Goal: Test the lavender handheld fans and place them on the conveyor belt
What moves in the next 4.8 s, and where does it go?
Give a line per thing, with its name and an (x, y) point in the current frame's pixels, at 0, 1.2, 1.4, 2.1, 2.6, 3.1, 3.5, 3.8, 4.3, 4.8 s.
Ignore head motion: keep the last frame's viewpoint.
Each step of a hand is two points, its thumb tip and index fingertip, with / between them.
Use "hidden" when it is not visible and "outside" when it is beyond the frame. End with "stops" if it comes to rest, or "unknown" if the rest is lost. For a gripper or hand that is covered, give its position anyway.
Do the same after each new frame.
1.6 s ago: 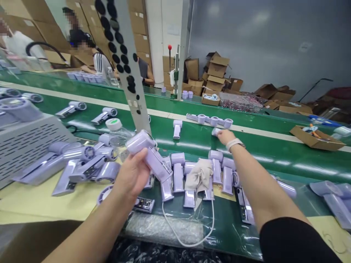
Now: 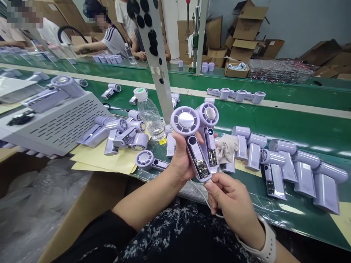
lavender handheld fan: (191, 139) (195, 147) (197, 149) (199, 160) (198, 165) (202, 177) (195, 174) (202, 163) (187, 138) (209, 149)
lavender handheld fan: (209, 131) (217, 133) (219, 136) (219, 162) (218, 169) (221, 188) (211, 182) (217, 141) (229, 163) (239, 163)
off-white wiping cloth: (226, 148) (226, 148) (226, 148) (226, 154) (231, 152) (218, 169) (205, 151) (244, 149) stops
white charging cable: (207, 201) (213, 211) (215, 214) (226, 196) stops
left hand: (175, 131)/(201, 145) (179, 145)/(207, 152) (183, 148)/(210, 155) (181, 148)/(206, 170) (186, 153)/(206, 178) (196, 156)/(221, 185) (191, 152)/(201, 183) (203, 184)/(208, 171) (190, 143)/(195, 140) (220, 173)/(216, 157)
right hand: (203, 181)/(209, 197) (218, 168)/(218, 186) (217, 171)/(215, 186) (234, 145)/(232, 137) (232, 136)/(221, 142) (208, 166)/(193, 149) (199, 132)/(197, 147) (222, 158)/(218, 136) (228, 180)/(223, 159) (231, 180)/(233, 160)

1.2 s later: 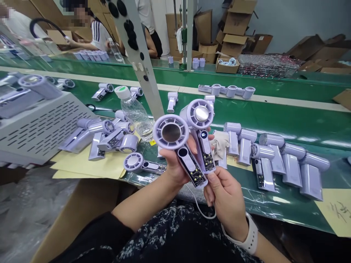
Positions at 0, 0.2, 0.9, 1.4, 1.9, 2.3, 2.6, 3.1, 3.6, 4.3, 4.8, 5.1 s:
lavender handheld fan: (180, 148) (183, 149) (186, 161) (186, 166) (191, 177) (184, 174) (189, 164) (175, 138) (197, 148) (199, 154) stops
lavender handheld fan: (202, 131) (205, 134) (207, 162) (207, 169) (210, 188) (202, 182) (206, 139) (219, 161) (229, 160) (233, 162) stops
off-white wiping cloth: (220, 145) (220, 145) (216, 152) (221, 149) (209, 168) (196, 150) (235, 145) (235, 145) (235, 145) hidden hidden hidden
white charging cable: (203, 213) (204, 215) (215, 197) stops
left hand: (161, 147)/(194, 152) (166, 151)/(197, 154) (166, 150)/(195, 171) (171, 154)/(196, 179) (185, 156)/(212, 183) (180, 153)/(191, 183) (189, 187)/(196, 171) (178, 143)/(184, 139) (208, 173)/(205, 156) (207, 167)/(204, 157) (205, 161)/(201, 156) (206, 163)/(202, 157)
right hand: (207, 167)/(209, 185) (207, 171)/(206, 185) (222, 143)/(220, 134) (220, 133)/(211, 140) (196, 166)/(182, 149) (187, 130)/(186, 146) (211, 157)/(207, 134) (218, 179)/(213, 157) (221, 178)/(223, 157) (227, 174)/(223, 162) (227, 170)/(222, 159) (227, 170)/(221, 162)

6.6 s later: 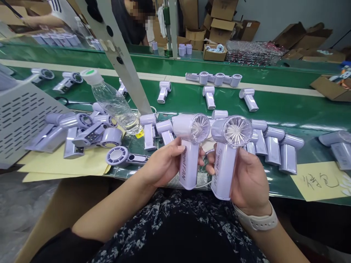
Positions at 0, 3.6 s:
lavender handheld fan: (228, 151) (269, 121)
left hand: (190, 145)/(197, 145) (193, 104)/(184, 102)
right hand: (237, 143)/(223, 146) (263, 103)/(266, 106)

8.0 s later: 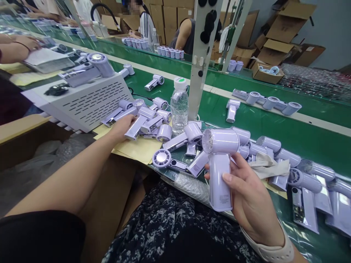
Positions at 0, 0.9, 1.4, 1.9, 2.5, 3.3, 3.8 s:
lavender handheld fan: (220, 162) hidden hidden (246, 171) (323, 204) (302, 181) (241, 147)
translucent plastic bag: hidden outside (56, 170) (124, 128) (321, 175) (253, 131) (252, 164)
left hand: (138, 113)/(135, 114) (137, 238)/(154, 201) (88, 158)/(85, 157) (128, 114)/(126, 114) (236, 141)/(240, 131) (234, 143)/(229, 146) (230, 144)/(229, 140)

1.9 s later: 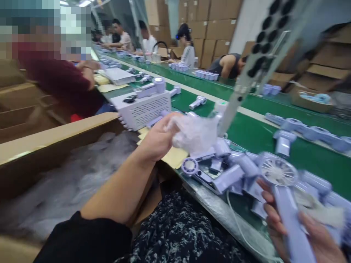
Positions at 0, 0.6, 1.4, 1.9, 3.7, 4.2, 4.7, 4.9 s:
lavender handheld fan: (285, 201) outside outside (280, 173) hidden hidden hidden hidden
lavender handheld fan: hidden outside outside outside outside (284, 130) (285, 122) (292, 154)
lavender handheld fan: hidden hidden hidden hidden (264, 171) (264, 171) (264, 171) (287, 152)
translucent plastic bag: (195, 134) outside (300, 158) (301, 187) hidden hidden hidden hidden
left hand: (186, 124)/(179, 123) (274, 165)/(279, 156) (270, 168)/(262, 170) (266, 167)/(264, 163) unknown
right hand: (289, 210)/(266, 194) outside outside/(338, 221) (278, 193)/(288, 179) (334, 183)/(327, 182) (271, 138)/(275, 137) (281, 135)/(279, 142) (280, 180)/(281, 165)

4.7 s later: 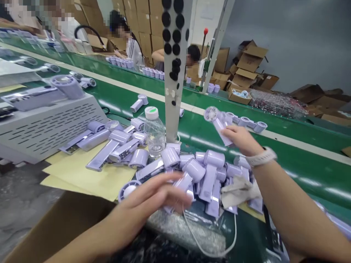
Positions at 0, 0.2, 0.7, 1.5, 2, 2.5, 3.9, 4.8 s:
lavender handheld fan: (218, 123) (209, 167) (241, 226) (228, 193) (215, 208) (218, 210) hidden (260, 230)
lavender handheld fan: (211, 172) (224, 149) (230, 175) (220, 159) (218, 165) (216, 163) (282, 221) (255, 202)
white charging cable: (211, 255) (211, 255) (225, 248) outside outside outside outside outside
right hand: (219, 133)/(219, 139) (216, 187)/(217, 168) (245, 225)/(245, 203) (228, 237)/(223, 246) (218, 242)/(212, 260) (220, 230)/(212, 247) (272, 261)/(256, 213) (265, 240)/(257, 226)

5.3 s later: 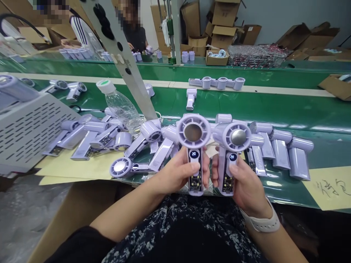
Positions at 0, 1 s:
left hand: (206, 159)/(205, 151) (199, 139)/(199, 142)
right hand: (226, 160)/(220, 156) (244, 146)/(220, 154)

